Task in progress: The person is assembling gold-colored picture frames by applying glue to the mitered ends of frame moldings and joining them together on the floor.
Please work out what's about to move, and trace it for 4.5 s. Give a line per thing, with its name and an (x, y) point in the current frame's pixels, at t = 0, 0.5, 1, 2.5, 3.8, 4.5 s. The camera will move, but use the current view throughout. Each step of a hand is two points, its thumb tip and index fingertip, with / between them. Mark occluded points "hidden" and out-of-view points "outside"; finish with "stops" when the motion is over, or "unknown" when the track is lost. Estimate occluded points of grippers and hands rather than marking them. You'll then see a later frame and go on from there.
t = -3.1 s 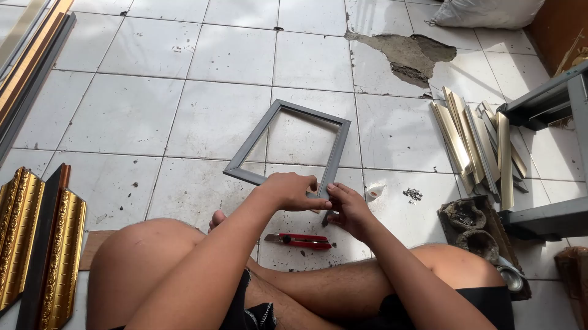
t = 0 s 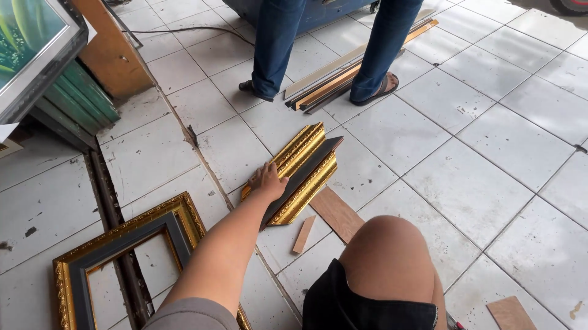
long gold frame molding: (280, 161) (282, 161) (425, 185) (506, 243) stops
short gold frame molding: (308, 189) (308, 189) (308, 189) (308, 189) (329, 175) (543, 269)
left hand: (284, 177)/(274, 164) (280, 186)/(270, 165) (384, 169)/(387, 169) outside/(507, 320) (325, 200)/(316, 180) (515, 237)/(556, 242)

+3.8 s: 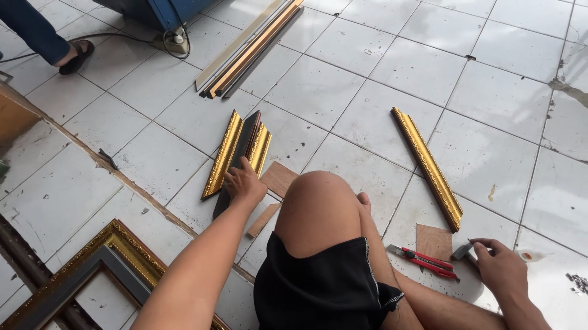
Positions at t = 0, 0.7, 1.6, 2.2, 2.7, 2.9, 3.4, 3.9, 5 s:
long gold frame molding: (427, 168) (427, 168) (423, 163) (399, 166) (397, 167) (398, 166) (404, 167) stops
short gold frame molding: (258, 156) (461, 182) (527, 186) (517, 193) stops
left hand: (261, 182)/(245, 164) (428, 161)/(459, 154) (460, 220)/(473, 202) (458, 214)/(463, 195) (458, 215)/(462, 195) (462, 217)/(470, 194) (436, 235)/(428, 230) (419, 196)/(416, 195) (461, 258)/(446, 257)
right hand: (470, 239)/(464, 235) (555, 230)/(550, 224) (516, 215)/(517, 217) (490, 257)/(490, 260) (467, 263)/(467, 264) (442, 264)/(438, 265) (399, 248)/(395, 266) (461, 237)/(450, 228) (544, 323)/outside

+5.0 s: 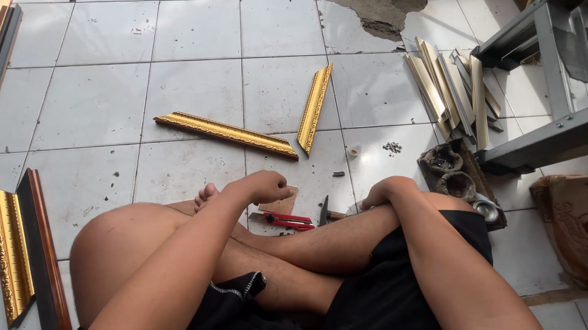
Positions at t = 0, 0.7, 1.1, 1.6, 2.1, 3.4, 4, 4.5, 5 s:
long gold frame molding: (227, 135) (227, 135) (227, 135) (227, 135) (227, 135) (225, 147) (229, 148) stops
short gold frame molding: (314, 109) (314, 109) (314, 109) (314, 109) (314, 109) (313, 120) (310, 118) stops
small narrow plywood strip: hidden hidden hidden (100, 290) (113, 273) (250, 182) stops
left hand: (285, 194)/(278, 199) (296, 219)/(294, 213) (163, 143)/(162, 127) (161, 295)/(141, 281) (120, 276)/(111, 268) (267, 179)/(268, 159) (285, 170)/(283, 151) stops
right hand: (363, 202)/(379, 205) (331, 203)/(339, 207) (325, 195)/(329, 192) (324, 198)/(336, 195) (324, 204)/(339, 197) (312, 156)/(315, 171) (305, 153)/(310, 166) stops

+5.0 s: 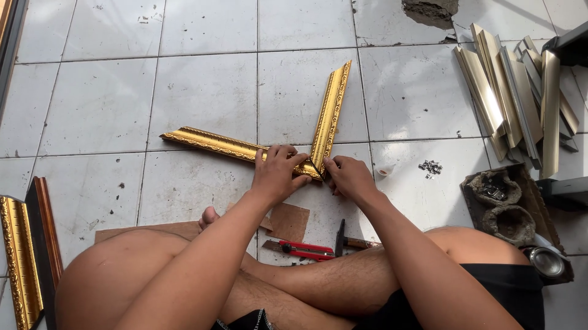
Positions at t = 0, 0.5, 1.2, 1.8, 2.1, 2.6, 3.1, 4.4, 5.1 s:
left hand: (305, 178)/(306, 158) (308, 177)/(305, 154) (307, 178)/(305, 157) (306, 178)/(304, 157) (307, 179)/(302, 151) (301, 185)/(297, 155) (308, 181)/(304, 157) (311, 182)/(312, 157) (311, 174)/(326, 161)
right hand: (328, 160)/(329, 175) (326, 159)/(329, 177) (328, 157)/(327, 178) (326, 156)/(326, 177) (331, 157)/(327, 177) (338, 165)/(332, 176) (332, 158)/(330, 177) (325, 160)/(326, 180) (320, 176)/(325, 192)

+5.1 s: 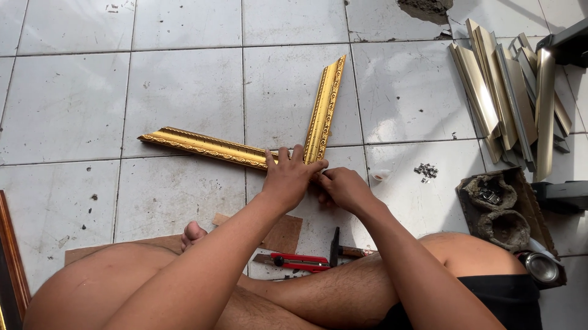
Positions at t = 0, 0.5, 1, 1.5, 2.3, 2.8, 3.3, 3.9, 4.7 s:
small white glue bottle: (379, 177) (379, 177) (388, 175) (345, 182) (336, 185) stops
right hand: (316, 177)/(320, 193) (414, 157)/(416, 167) (380, 179)/(378, 166) (344, 192)/(344, 185) (334, 194)/(335, 185) (330, 195)/(335, 190) (325, 194)/(335, 191) stops

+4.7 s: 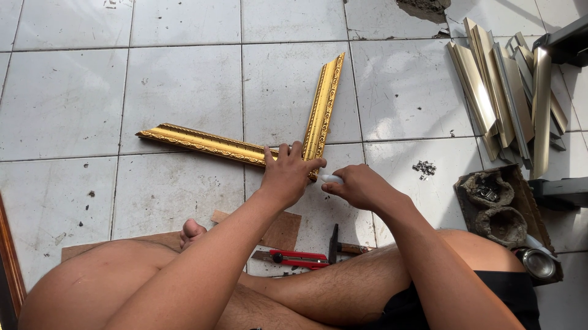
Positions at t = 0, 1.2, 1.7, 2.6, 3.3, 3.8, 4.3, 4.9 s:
small white glue bottle: (333, 179) (381, 151) (376, 155) stops
left hand: (306, 179)/(318, 163) (307, 178)/(320, 163) (307, 176)/(319, 162) (306, 173)/(318, 163) (307, 177)/(318, 164) (307, 178)/(318, 164) (314, 181)/(313, 179) (291, 179)/(290, 153)
right hand: (325, 187)/(334, 185) (374, 159)/(377, 147) (385, 145)/(384, 148) (339, 191)/(328, 173) (311, 200)/(323, 213) (327, 201)/(336, 206) (328, 186)/(341, 202) (343, 155)/(337, 166)

